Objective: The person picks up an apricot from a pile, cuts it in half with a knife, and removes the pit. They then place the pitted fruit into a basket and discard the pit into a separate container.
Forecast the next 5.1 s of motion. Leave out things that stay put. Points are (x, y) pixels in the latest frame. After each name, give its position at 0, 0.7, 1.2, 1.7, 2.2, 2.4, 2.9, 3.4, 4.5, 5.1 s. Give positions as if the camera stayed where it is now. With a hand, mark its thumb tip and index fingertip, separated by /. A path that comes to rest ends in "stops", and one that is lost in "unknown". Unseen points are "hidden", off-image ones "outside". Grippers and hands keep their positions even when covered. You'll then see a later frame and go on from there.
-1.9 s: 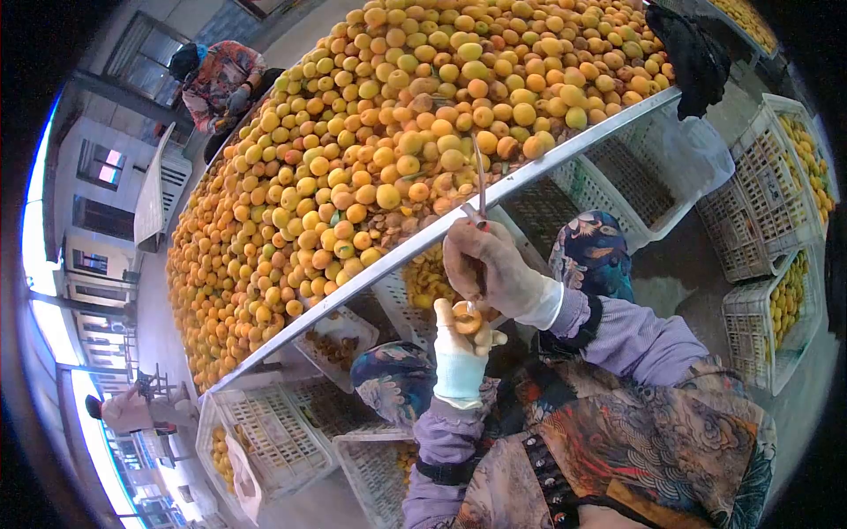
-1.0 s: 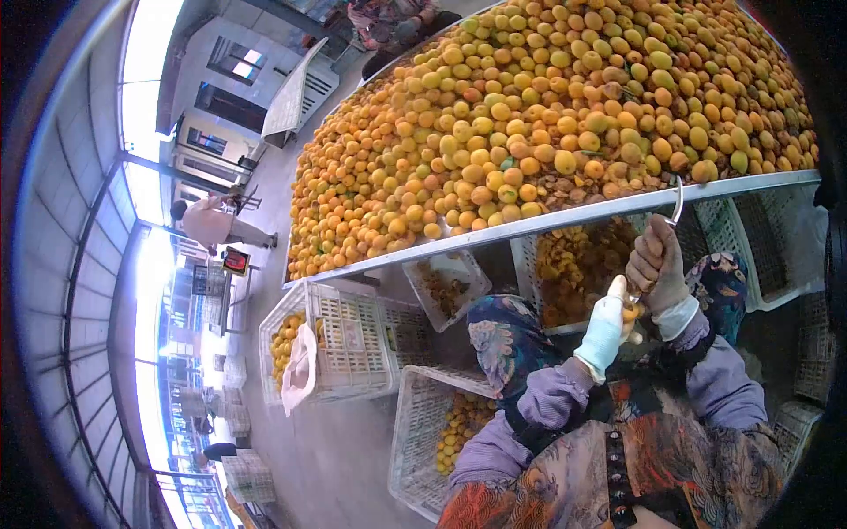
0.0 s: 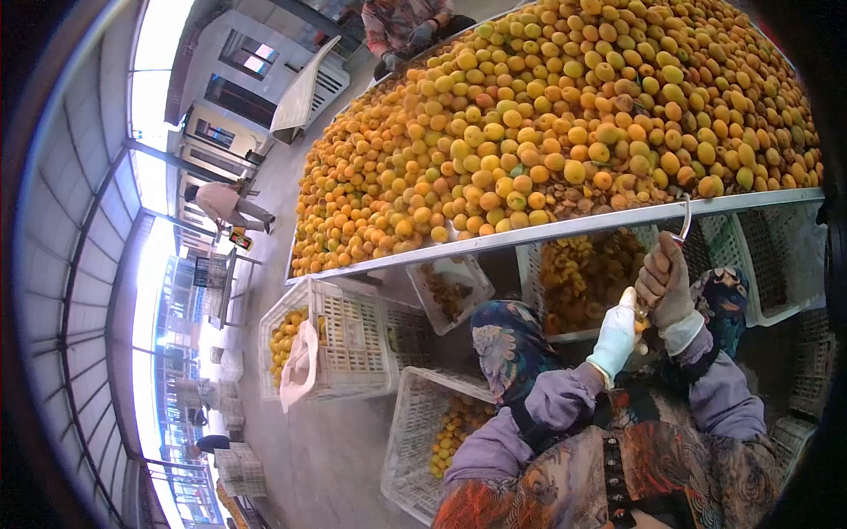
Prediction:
red-handled curved knife: (678, 243) (691, 254) (700, 259) (695, 259) (695, 254) (699, 242) (643, 271) (649, 264) (649, 264) (706, 242)
apricot: (639, 321) (648, 321) (652, 307) (652, 311) (650, 307) (636, 297) (632, 285) (631, 285) (633, 286) (642, 306)
left hand: (629, 289)/(640, 316) (634, 294)/(647, 315) (642, 285)/(647, 300) (660, 303)/(657, 301) (645, 294)/(654, 292) (621, 287)/(643, 287) (615, 280)/(630, 273) (626, 289)/(630, 279) (636, 280)/(636, 276) (634, 297)/(647, 301)
right hand: (667, 236)/(667, 267) (687, 247)/(683, 267) (690, 245)/(674, 271) (692, 243)/(691, 271) (692, 239)/(688, 266) (692, 225)/(687, 248) (623, 286)/(638, 276) (634, 270)/(634, 272) (639, 267)/(632, 272) (691, 236)/(679, 253)

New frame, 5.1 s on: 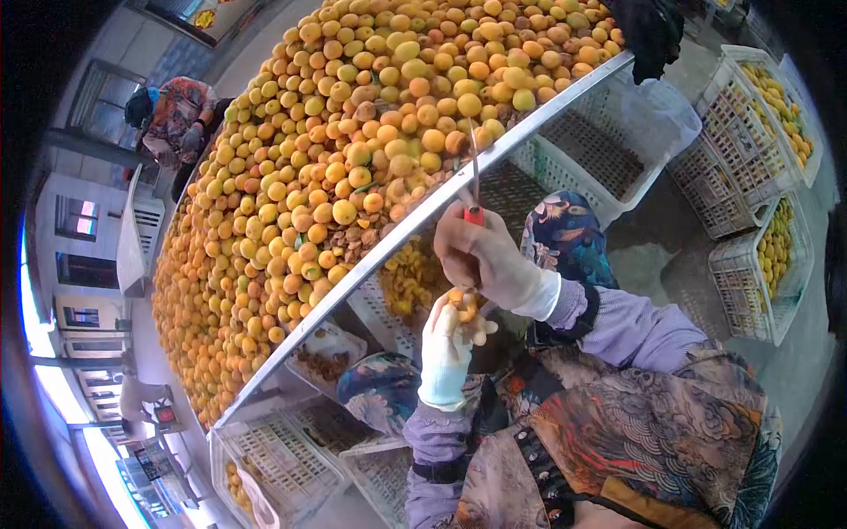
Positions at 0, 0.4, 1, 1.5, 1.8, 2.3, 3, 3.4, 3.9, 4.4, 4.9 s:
red-handled curved knife: (474, 214) (461, 247) (485, 215) (481, 212) (475, 212) (468, 223) (480, 219) (494, 217) (499, 230) (485, 223) (489, 230)
apricot: (462, 305) (475, 317) (476, 303) (475, 309) (467, 304) (460, 310) (489, 306) (499, 306) (497, 305) (479, 304) (453, 300)
left hand: (445, 305)/(466, 296) (459, 306)/(479, 303) (477, 311)/(463, 284) (470, 311)/(460, 291) (474, 312)/(460, 287) (468, 310)/(459, 294) (500, 314)/(478, 292) (510, 314)/(486, 285) (511, 315)/(493, 288) (488, 312)/(470, 282) (443, 297)/(447, 290)
right hand: (448, 224)/(449, 246) (434, 255)/(444, 275) (468, 209)/(472, 233) (456, 213)/(463, 242) (460, 206)/(456, 229) (449, 225)/(453, 251) (474, 218)/(468, 237) (485, 216)/(481, 230) (483, 221)/(485, 238) (463, 221)/(466, 245) (464, 235)/(467, 250)

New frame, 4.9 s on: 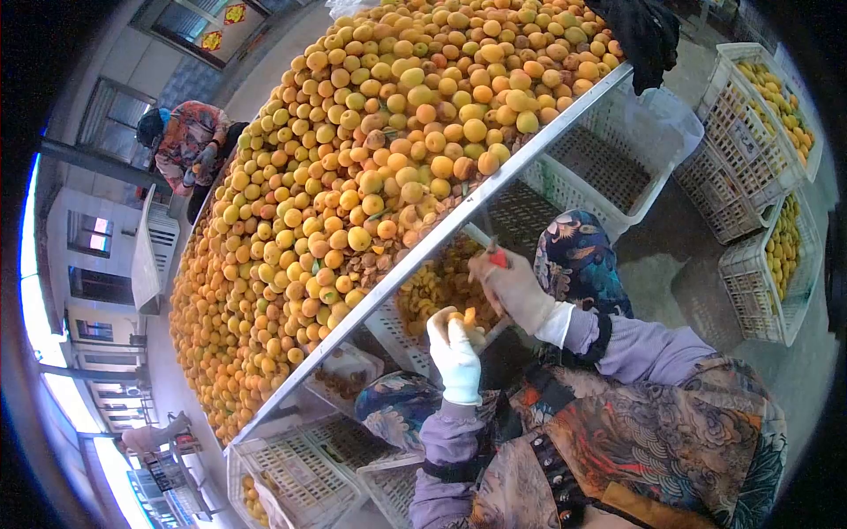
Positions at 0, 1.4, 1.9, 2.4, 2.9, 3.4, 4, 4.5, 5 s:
red-handled curved knife: (496, 255) (468, 300) (462, 273) (454, 265) (458, 272) (446, 292) (461, 337) (474, 340) (482, 332)
apricot: hidden hidden hidden hidden (298, 304) (324, 317) (430, 336) (435, 330) (443, 323)
left hand: (456, 319)/(459, 312) (440, 319)/(451, 316) (359, 337)/(365, 331) (297, 315)/(281, 311) (312, 314)/(298, 299) (335, 328)/(315, 310) (427, 355)/(421, 317) (430, 345)/(429, 311) (440, 333)/(443, 304)
right hand: (473, 260)/(476, 274) (460, 316)/(463, 313) (449, 289)/(454, 286) (451, 283)/(454, 276) (455, 288)/(460, 284) (446, 300)/(446, 310) (470, 343)/(470, 368) (478, 349)/(477, 370) (473, 330)/(488, 359)

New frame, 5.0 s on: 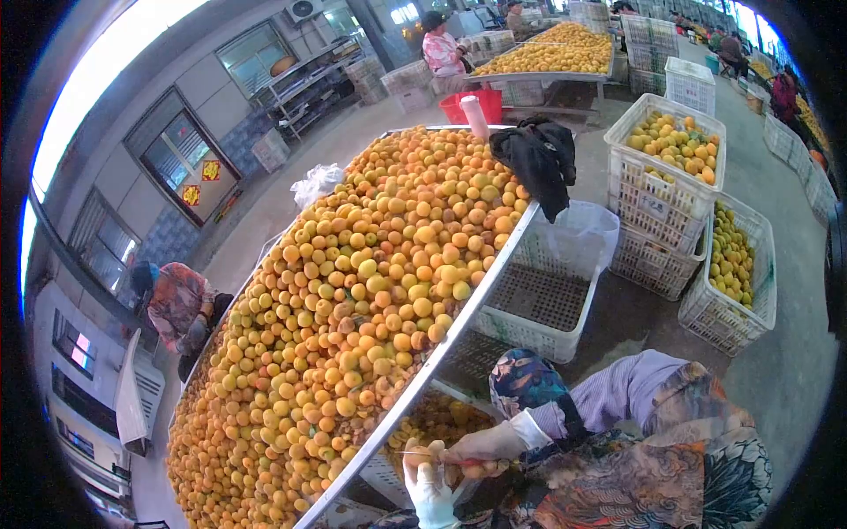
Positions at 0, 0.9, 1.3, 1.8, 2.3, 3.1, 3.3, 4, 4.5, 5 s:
red-handled curved knife: (453, 458) (446, 461) (440, 457) (438, 453) (438, 455) (445, 459) (445, 460) (435, 466) (427, 444) (432, 442)
left hand: (419, 463)/(419, 444) (404, 460)/(417, 440) (406, 457)/(423, 442) (403, 455)/(425, 440) (408, 450)/(427, 442) (406, 460)/(426, 448) (405, 460)/(429, 450) (403, 466)/(418, 449) (419, 466)/(417, 457) (416, 468)/(424, 457)
right hand: (444, 457)/(464, 476) (434, 458)/(435, 465) (435, 459)/(440, 470) (436, 457)/(446, 472) (435, 452)/(450, 471) (445, 465)/(450, 469) (444, 467)/(447, 470) (434, 462)/(447, 482) (424, 460)/(429, 453) (425, 460)/(430, 451)

